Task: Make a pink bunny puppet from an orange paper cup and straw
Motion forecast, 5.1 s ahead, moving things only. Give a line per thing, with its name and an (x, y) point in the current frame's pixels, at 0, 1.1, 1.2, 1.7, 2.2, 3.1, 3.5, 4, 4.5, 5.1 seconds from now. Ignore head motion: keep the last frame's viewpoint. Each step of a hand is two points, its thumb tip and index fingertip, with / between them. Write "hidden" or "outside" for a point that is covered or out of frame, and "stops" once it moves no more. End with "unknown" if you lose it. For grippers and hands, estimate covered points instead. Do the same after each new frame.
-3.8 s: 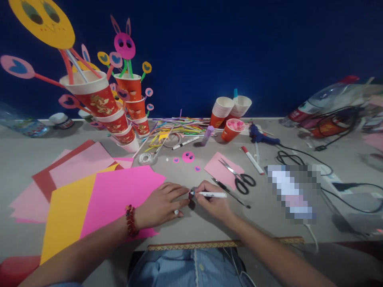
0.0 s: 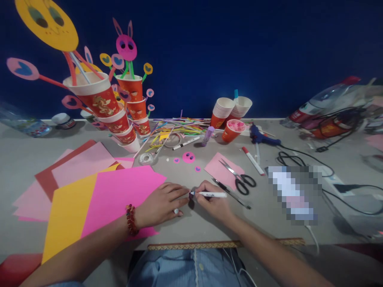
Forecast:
white marker with blue tip: (210, 195) (210, 196) (211, 196) (211, 196) (210, 195) (210, 195) (210, 195) (220, 189) (219, 193) (220, 194)
left hand: (183, 213)/(190, 200) (183, 214)/(190, 200) (183, 213)/(190, 200) (183, 213)/(190, 200) (183, 213)/(190, 200) (182, 214)/(190, 200) (183, 213)/(189, 200) (182, 212)/(190, 200) (184, 214)/(190, 201) (200, 181)/(193, 183)
right hand: (198, 193)/(199, 197) (198, 195)/(200, 200) (198, 196)/(201, 201) (200, 197)/(201, 201) (198, 194)/(198, 199) (198, 195)/(200, 200) (199, 197)/(200, 201) (207, 188)/(207, 191) (207, 192)/(208, 195) (209, 195)/(211, 199)

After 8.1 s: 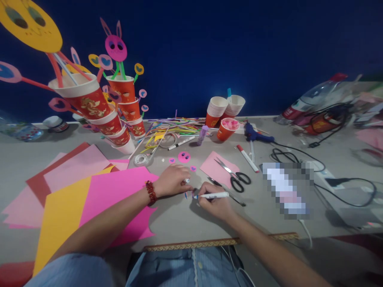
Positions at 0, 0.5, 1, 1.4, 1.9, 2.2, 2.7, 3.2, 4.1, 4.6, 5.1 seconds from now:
white marker with blue tip: (212, 195) (214, 194) (212, 194) (211, 194) (213, 195) (213, 195) (213, 195) (213, 194) (213, 194) (213, 194) (226, 190)
right hand: (202, 197)/(203, 201) (202, 195)/(204, 199) (201, 193)/(202, 197) (202, 193)/(202, 197) (202, 195)/(203, 199) (202, 196)/(203, 199) (203, 198)/(203, 201) (201, 194)/(203, 197) (202, 196)/(203, 200) (202, 197)/(203, 200) (212, 187)/(213, 190)

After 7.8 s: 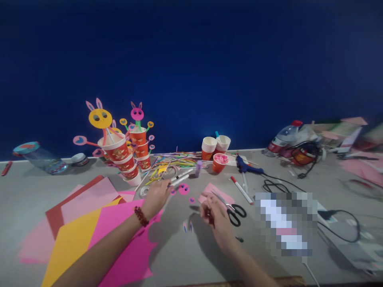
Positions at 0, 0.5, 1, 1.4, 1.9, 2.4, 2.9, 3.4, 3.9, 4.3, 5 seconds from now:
pink paper bunny face: (184, 189) (184, 189) (184, 188) (187, 190) (185, 189) (183, 187) (183, 190) (189, 219) (165, 191) hidden hidden
purple glue stick: (198, 169) (198, 169) (198, 169) (198, 169) (198, 169) (198, 169) (198, 169) (198, 169) (198, 169) (199, 169) (192, 208)
purple glue stick cap: (199, 163) (199, 163) (199, 163) (199, 163) (199, 163) (199, 163) (199, 163) (199, 163) (199, 163) (200, 163) (184, 202)
left hand: (172, 186)/(174, 186) (186, 195)/(183, 187) (185, 193)/(182, 187) (187, 193)/(186, 185) (189, 192)/(188, 184) (183, 190)/(182, 185) (181, 193)/(180, 191) (179, 218)/(185, 216) (166, 192)/(166, 191) (181, 211)/(183, 213) (188, 212)/(190, 199)
right hand: (207, 195)/(201, 196) (208, 206)/(210, 214) (209, 210)/(211, 219) (207, 210)/(209, 219) (206, 211)/(209, 219) (197, 197)/(195, 197) (191, 192)/(188, 192) (245, 191)/(244, 192) (234, 186)/(233, 186) (203, 175)/(204, 165) (191, 213)/(190, 213)

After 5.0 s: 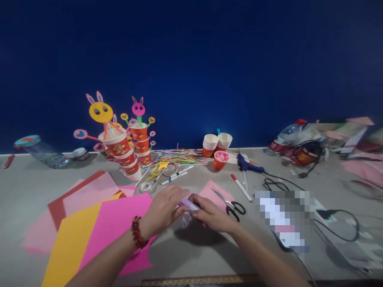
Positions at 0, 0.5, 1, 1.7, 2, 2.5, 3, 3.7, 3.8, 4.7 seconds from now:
pink paper bunny face: hidden (186, 205) (186, 206) (187, 206) (186, 209) (186, 201) (178, 195) (188, 201) stops
purple glue stick: (191, 205) (217, 203) (223, 212) (209, 210) (206, 203) (201, 196) (211, 206) (204, 215) (204, 215) (205, 207)
purple glue stick cap: (184, 199) (173, 169) (184, 180) stops
left hand: (188, 208)/(189, 196) (176, 169)/(174, 171) (186, 204)/(188, 196) (180, 207)/(189, 197) (180, 208)/(189, 196) (183, 209)/(187, 202) (180, 192)/(179, 194) (186, 209)/(193, 202) (185, 209)/(193, 200) (184, 209)/(193, 195)
right hand: (190, 210)/(189, 210) (213, 202)/(214, 209) (222, 209)/(217, 204) (208, 204)/(204, 204) (205, 194)/(203, 199) (203, 187)/(200, 194) (209, 209)/(208, 200) (198, 214)/(198, 205) (198, 214)/(198, 205) (198, 208)/(198, 203)

